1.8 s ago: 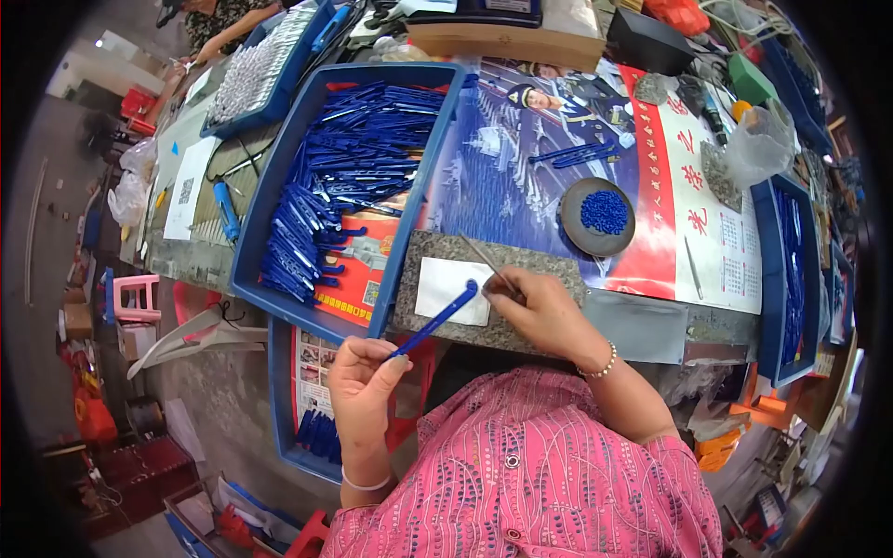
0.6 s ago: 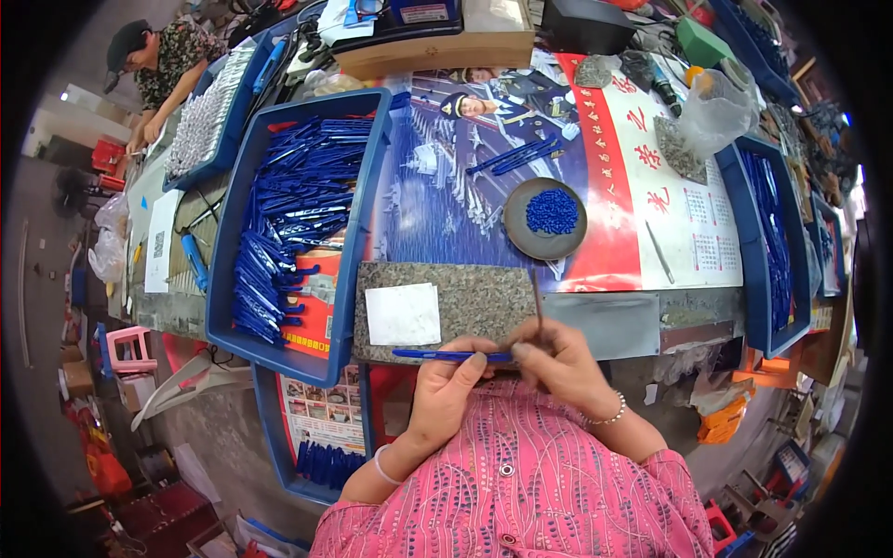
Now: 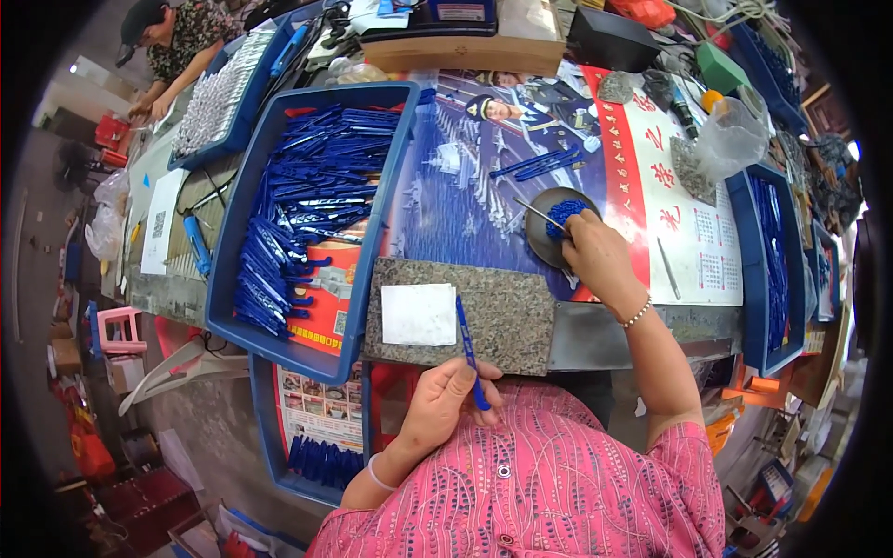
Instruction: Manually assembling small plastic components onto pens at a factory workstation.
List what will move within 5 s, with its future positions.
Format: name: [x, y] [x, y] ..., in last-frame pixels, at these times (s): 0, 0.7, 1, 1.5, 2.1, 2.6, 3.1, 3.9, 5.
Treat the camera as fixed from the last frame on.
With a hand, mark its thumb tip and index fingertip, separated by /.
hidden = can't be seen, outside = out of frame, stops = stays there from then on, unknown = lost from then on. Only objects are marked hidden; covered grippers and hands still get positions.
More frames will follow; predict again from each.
blue plastic pen part: [470, 353] [507, 333] [519, 327] [527, 318] [524, 316] [526, 318] [526, 320] [526, 318] [535, 323]
metal file with dark handle: [554, 223] [621, 229] [617, 267] [584, 310] [580, 319] [580, 321] [577, 321] [522, 375] [538, 367]
tiny blue plastic component: hidden hidden hidden [559, 338] [536, 349] [560, 338] [555, 341] hidden hidden
left hand: [468, 368]/[492, 369] [504, 365]/[513, 352] [508, 361]/[520, 351] [510, 361]/[523, 344] [509, 363]/[522, 344] [506, 365]/[520, 346] [506, 364]/[520, 345] [510, 373]/[507, 339] [510, 381]/[508, 350]
right hand: [572, 241]/[577, 237] [598, 239]/[602, 238] [592, 285]/[593, 275] [569, 337]/[561, 319] [545, 350]/[542, 332] [567, 339]/[558, 332] [567, 338]/[557, 333] [522, 365]/[523, 351] [526, 371]/[531, 362]

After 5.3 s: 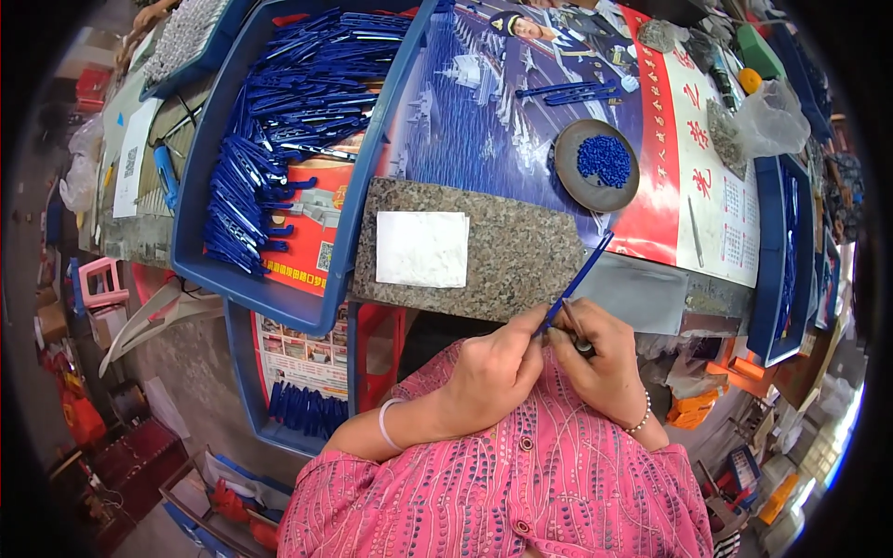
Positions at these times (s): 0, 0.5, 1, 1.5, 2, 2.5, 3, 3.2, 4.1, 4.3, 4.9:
blue plastic pen part: [572, 286] [556, 286] [553, 289] [557, 293] [551, 292] [566, 309] [567, 317] [567, 315] [564, 306] [564, 301] [541, 287]
metal file with dark handle: [576, 329] [569, 302] [565, 331] [570, 326] [573, 309] [614, 287] [615, 301] [616, 300] [580, 343] [575, 333] [607, 355]
left hand: [535, 341]/[542, 307] [526, 344]/[534, 309] [520, 344]/[525, 315] [524, 350]/[528, 314] [522, 348]/[523, 315] [535, 355]/[540, 332] [543, 354]/[545, 344] [540, 355]/[542, 340] [533, 354]/[540, 315] [534, 350]/[539, 313] [521, 337]/[535, 336]
right hand: [558, 335]/[561, 327] [545, 332]/[552, 329] [543, 343]/[545, 325] [544, 343]/[549, 334] [543, 336]/[542, 333] [579, 296]/[573, 282] [572, 306]/[572, 297] [571, 307]/[572, 298] [551, 352]/[554, 342] [548, 346]/[551, 337] [596, 346]/[571, 323]

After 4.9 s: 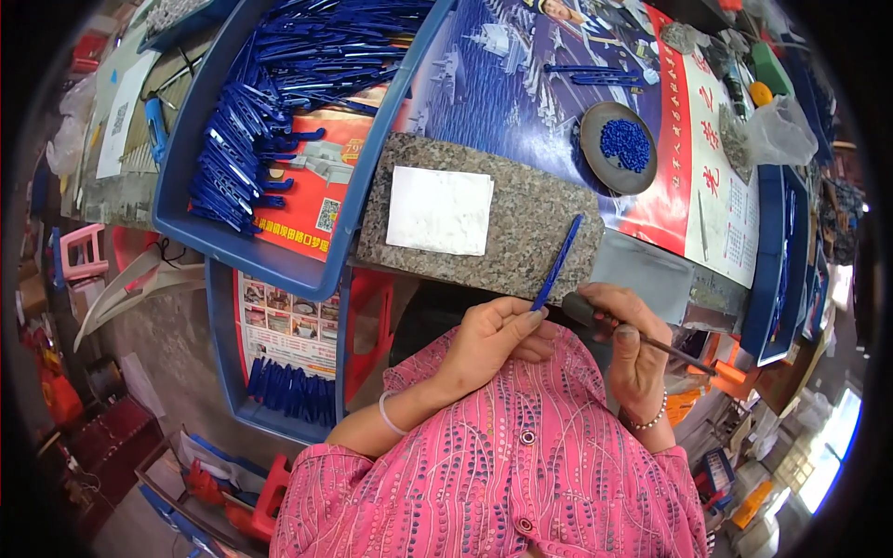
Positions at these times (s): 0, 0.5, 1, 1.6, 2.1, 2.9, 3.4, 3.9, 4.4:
blue plastic pen part: [557, 265] [566, 266] [557, 265] [607, 302] [604, 301] [615, 315] [612, 314] [615, 313] [604, 303]
metal file with dark handle: [635, 335] [645, 412] [656, 348] [659, 297] [646, 296] [656, 316] [650, 312] [656, 314] [649, 302]
left hand: [534, 315]/[546, 316] [542, 316]/[550, 317] [537, 316]/[545, 316] [535, 331]/[543, 307] [545, 328]/[558, 310] [557, 323]/[562, 314] [563, 337]/[566, 333] [558, 324]/[572, 314] [554, 325]/[560, 307]
right hand: [629, 324]/[594, 301] [620, 385]/[606, 336] [658, 337]/[622, 313] [643, 298]/[628, 271] [629, 280]/[614, 279] [630, 310]/[620, 301] [631, 312]/[621, 299] [628, 312]/[622, 303] [623, 289]/[619, 292]

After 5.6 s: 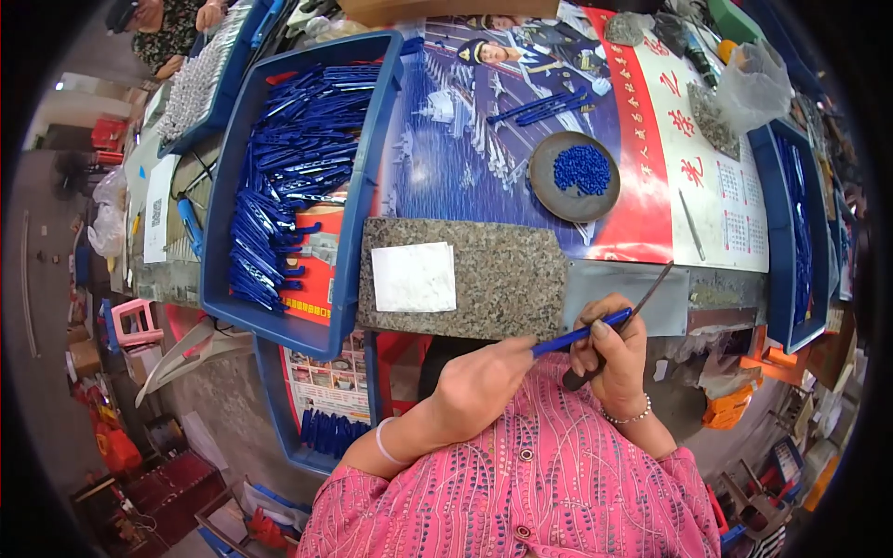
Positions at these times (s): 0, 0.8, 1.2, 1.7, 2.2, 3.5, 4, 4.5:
blue plastic pen part: [578, 335] [568, 335] [565, 329] [566, 340] [511, 325] hidden hidden hidden
metal file with dark handle: [621, 329] [600, 335] [605, 323] [604, 332] [551, 300] [449, 374] [550, 356] [708, 466]
folded white paper: [413, 278] [413, 278] [413, 278] [413, 278] [413, 278] [413, 278] [412, 278] [396, 268]
left hand: [524, 364]/[523, 352] [518, 377]/[517, 367] [517, 370]/[529, 348] [525, 368]/[525, 355] [487, 348]/[499, 366] [344, 452]/[335, 449] [429, 342]/[424, 317] [411, 321]/[403, 297]
right hand: [594, 324]/[592, 317] [569, 337]/[563, 322] [568, 322]/[567, 318] [570, 337]/[564, 326] [509, 316]/[514, 306] [450, 401]/[445, 392] [527, 376]/[528, 364] [625, 454]/[624, 453]

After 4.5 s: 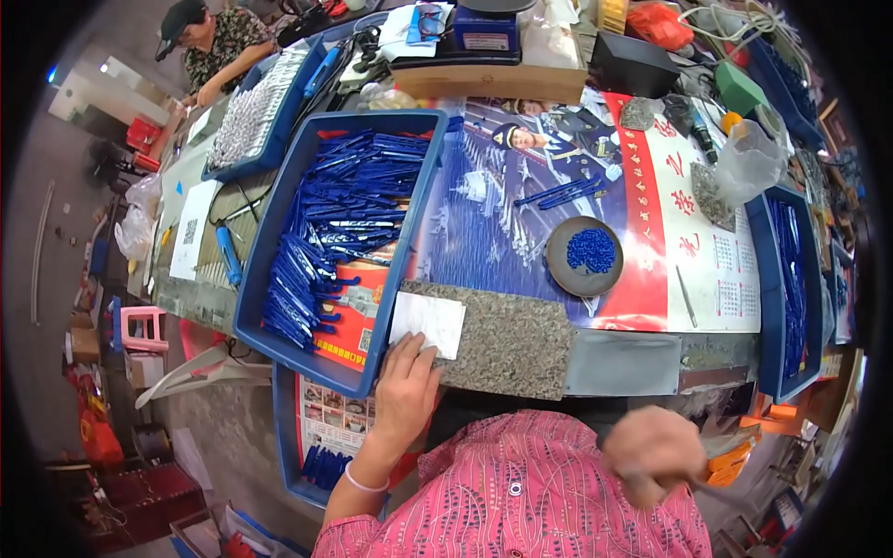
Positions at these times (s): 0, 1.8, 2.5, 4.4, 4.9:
metal file with dark handle: [684, 485] [654, 343] [583, 257] [533, 102] [506, 110]
blue plastic pen part: hidden [543, 363] [506, 362] [508, 354] [510, 353]
left hand: [435, 371]/[431, 350] [522, 407]/[537, 395] [496, 406]/[509, 393] [501, 391]/[507, 375] [501, 391]/[507, 376]
right hand: [613, 478]/[612, 475] [621, 339]/[617, 330] [593, 274]/[600, 270] [544, 113]/[539, 102] [518, 113]/[503, 103]

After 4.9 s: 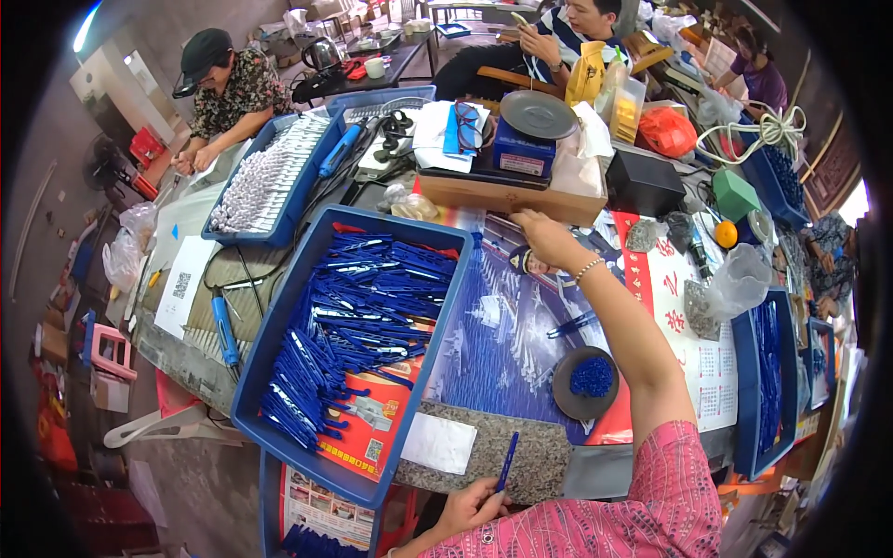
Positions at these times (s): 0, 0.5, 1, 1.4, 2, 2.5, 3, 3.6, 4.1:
metal file with dark handle: [519, 227] [493, 242] [516, 240] [557, 252] [624, 447] [642, 427] [583, 380] [627, 423] [599, 468]
blue plastic pen part: [507, 463] [503, 464] [501, 464] [500, 460] [477, 442] [516, 461] [518, 469] [518, 468] [546, 473]
tiny blue plastic component: hidden hidden hidden hidden hidden hidden hidden [593, 445] [588, 482]
left hand: [498, 496]/[503, 483] [496, 497]/[501, 483] [495, 496]/[500, 482] [494, 492]/[500, 482] [480, 476]/[486, 467] [516, 495]/[523, 484] [513, 504]/[520, 493] [513, 502]/[523, 490] [537, 506]/[548, 494]
right hand: [530, 232]/[516, 220] [506, 247]/[496, 240] [502, 243]/[497, 245] [550, 263]/[546, 268] [612, 458]/[607, 451] [629, 434]/[629, 427] [588, 394]/[592, 390] [597, 437]/[601, 429] [598, 477]/[588, 475]

